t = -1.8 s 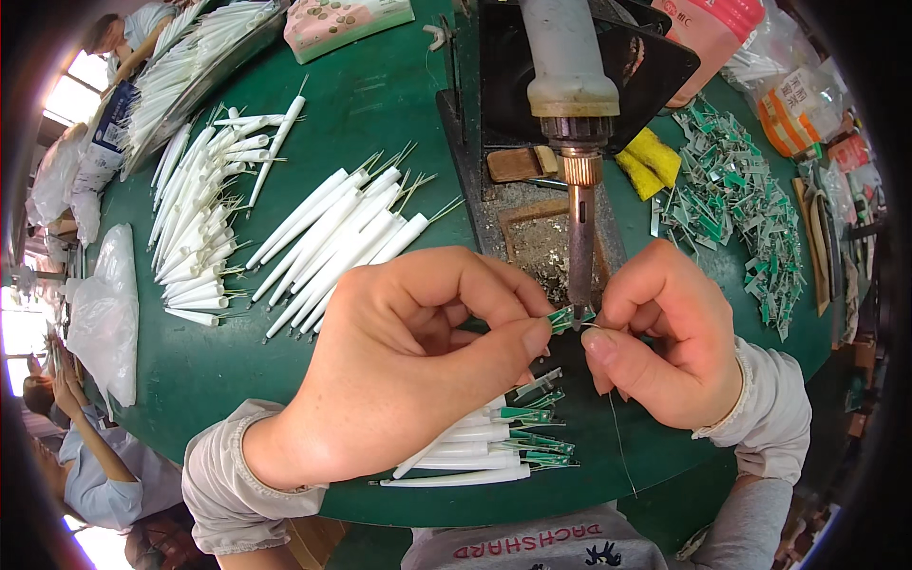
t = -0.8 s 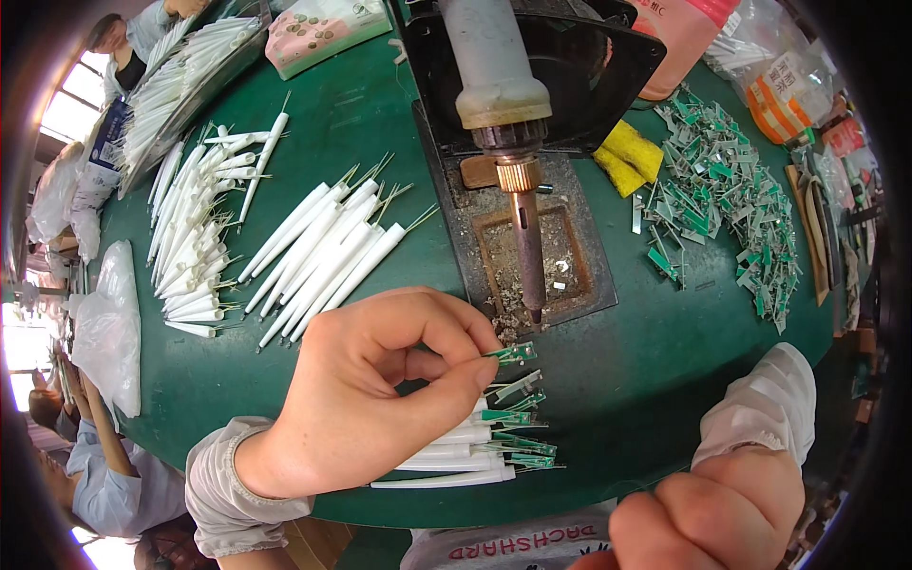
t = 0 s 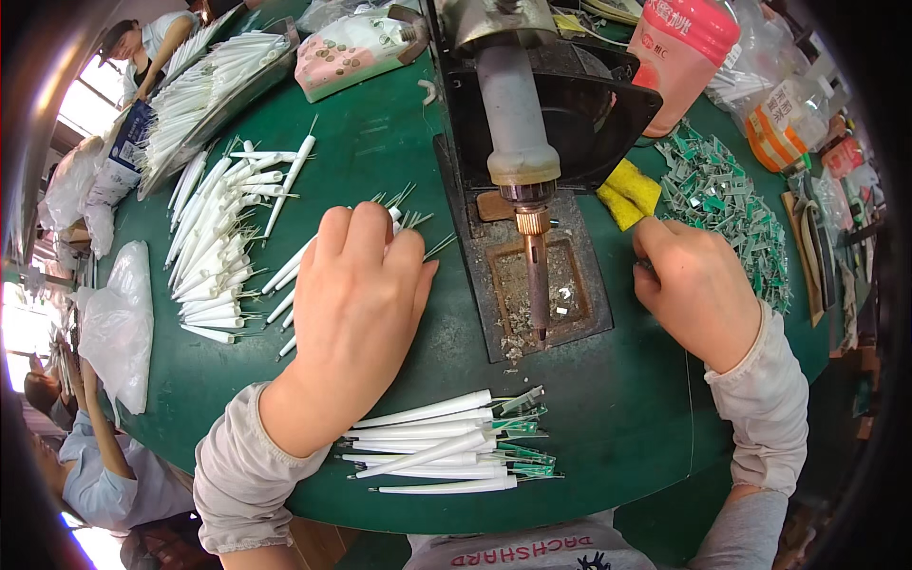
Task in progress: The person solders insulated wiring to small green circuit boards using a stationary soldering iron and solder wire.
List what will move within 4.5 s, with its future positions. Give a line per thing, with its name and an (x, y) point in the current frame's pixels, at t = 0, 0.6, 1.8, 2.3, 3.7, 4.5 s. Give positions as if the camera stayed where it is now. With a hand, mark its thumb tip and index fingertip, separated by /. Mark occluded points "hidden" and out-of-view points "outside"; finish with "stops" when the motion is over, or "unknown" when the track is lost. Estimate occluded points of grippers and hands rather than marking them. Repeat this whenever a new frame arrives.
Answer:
thin solder wire: (690, 399) (617, 473) (569, 451) (569, 451) (589, 428) (668, 401)
small green circuit board: hidden (565, 398) (526, 392) (530, 394) (529, 343) (507, 357)
white tapered tube with wires: (415, 338) (439, 372) (453, 415) (454, 412) (464, 368) (446, 376)
left hand: (415, 288)/(414, 265) (466, 384)/(467, 352) (494, 417)/(493, 404) (496, 413)/(500, 409) (508, 373)/(501, 362) (480, 382)/(478, 376)
right hand: (649, 263)/(656, 246) (595, 397)/(598, 379) (556, 399)/(553, 379) (560, 398)/(554, 377) (579, 375)/(589, 350) (651, 309)/(657, 296)

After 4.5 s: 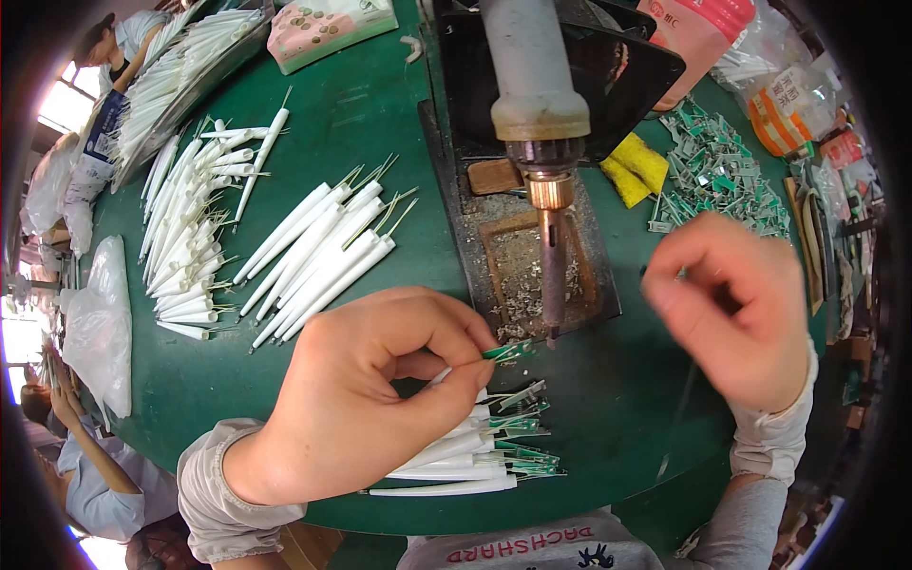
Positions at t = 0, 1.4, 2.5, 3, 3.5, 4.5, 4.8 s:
thin solder wire: (684, 399) (615, 469) (568, 471) (567, 467) (594, 440) (584, 430) (585, 432)
small green circuit board: hidden (553, 417) (531, 398) (531, 401) (533, 340) (537, 360) (536, 363)
white tapered tube with wires: (342, 285) hidden (454, 431) (453, 427) (455, 415) (460, 387) (447, 398)
left hand: (477, 380)/(475, 373) (475, 395)/(481, 396) (505, 432)/(501, 427) (504, 430)/(506, 426) (512, 373)/(497, 369) (507, 393)/(495, 391) (501, 399)/(496, 396)
right hand: (667, 298)/(675, 283) (574, 419)/(577, 392) (564, 389)/(552, 386) (568, 390)/(554, 382) (582, 378)/(597, 347) (574, 373)/(577, 333) (569, 371)/(568, 338)

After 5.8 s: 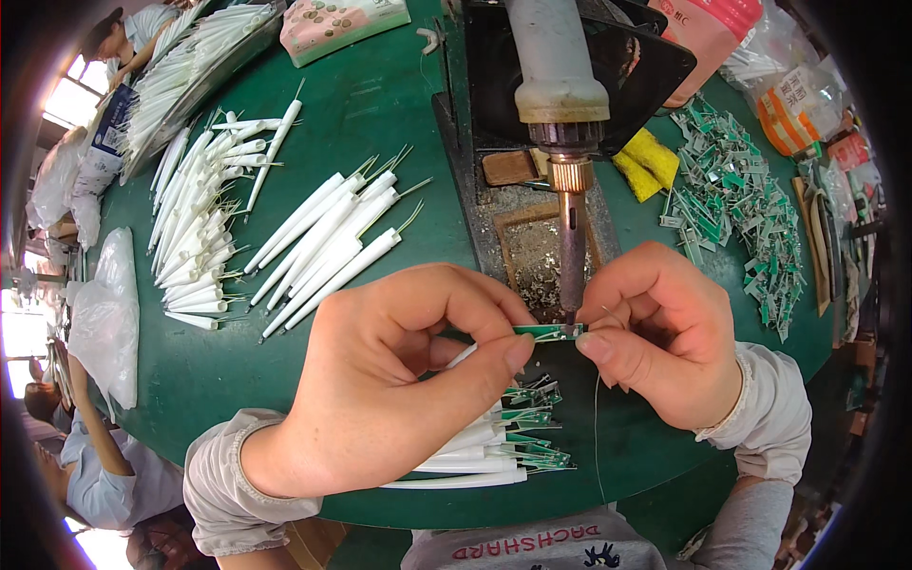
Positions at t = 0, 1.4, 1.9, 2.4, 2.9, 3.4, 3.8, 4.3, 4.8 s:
thin solder wire: (596, 413) (673, 404) (671, 415) (629, 465) (589, 437) (579, 442) (578, 444) (608, 440) (605, 427)
small green circuit board: (550, 332) (508, 371) (475, 325) stops
small green circuit board: hidden (624, 285) (638, 299) (590, 393) (552, 371) (546, 372) (546, 376) (546, 344) (562, 334)
white tapered tube with wires: (459, 359) (430, 388) (409, 360) hidden hidden hidden hidden hidden hidden
white tapered tube with wires: (345, 278) (345, 278) (383, 317) (428, 358) (460, 404) (468, 414) (466, 411) (460, 383) (463, 384)
left hand: (515, 359)/(505, 351) (471, 380)/(469, 382) (402, 264)/(392, 240) (459, 364)/(458, 332) (509, 403)/(508, 390) (515, 410)/(515, 400) (511, 406)/(515, 400) (507, 376)/(507, 369) (515, 370)/(519, 364)
right hand: (583, 357)/(592, 318) (632, 307)/(643, 278) (652, 309)/(657, 294) (619, 390)/(622, 379) (584, 373)/(575, 352) (577, 377)/(570, 357) (578, 382)/(569, 361) (598, 372)/(606, 347) (596, 361)/(610, 334)

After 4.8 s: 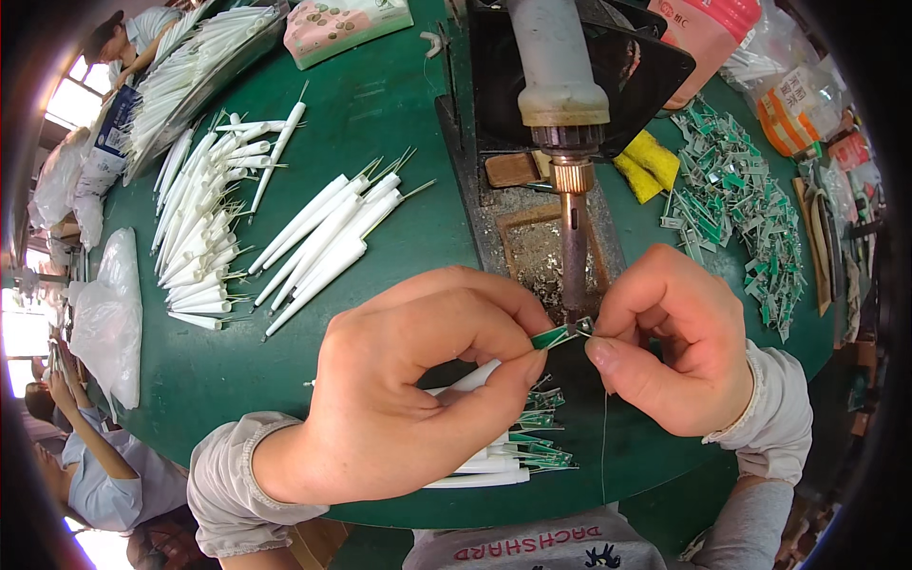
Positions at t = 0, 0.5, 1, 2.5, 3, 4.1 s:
thin solder wire: (604, 425) (595, 420) (657, 409) (605, 441) (589, 441) (592, 440)
small green circuit board: (561, 333) (553, 328) (524, 336) hidden hidden hidden
white tapered tube with wires: (321, 284) (321, 284) (321, 284) (434, 382) (457, 412) (462, 396)
left hand: (515, 369)/(519, 362) (519, 366)/(511, 354) (497, 365)/(492, 364) (474, 385)/(472, 347) (509, 414)/(516, 401) (512, 398)/(512, 396)
right hand: (595, 360)/(609, 333) (590, 354)/(602, 327) (644, 315)/(646, 307) (593, 392)/(588, 376) (581, 389)/(579, 365) (585, 384)/(577, 343)

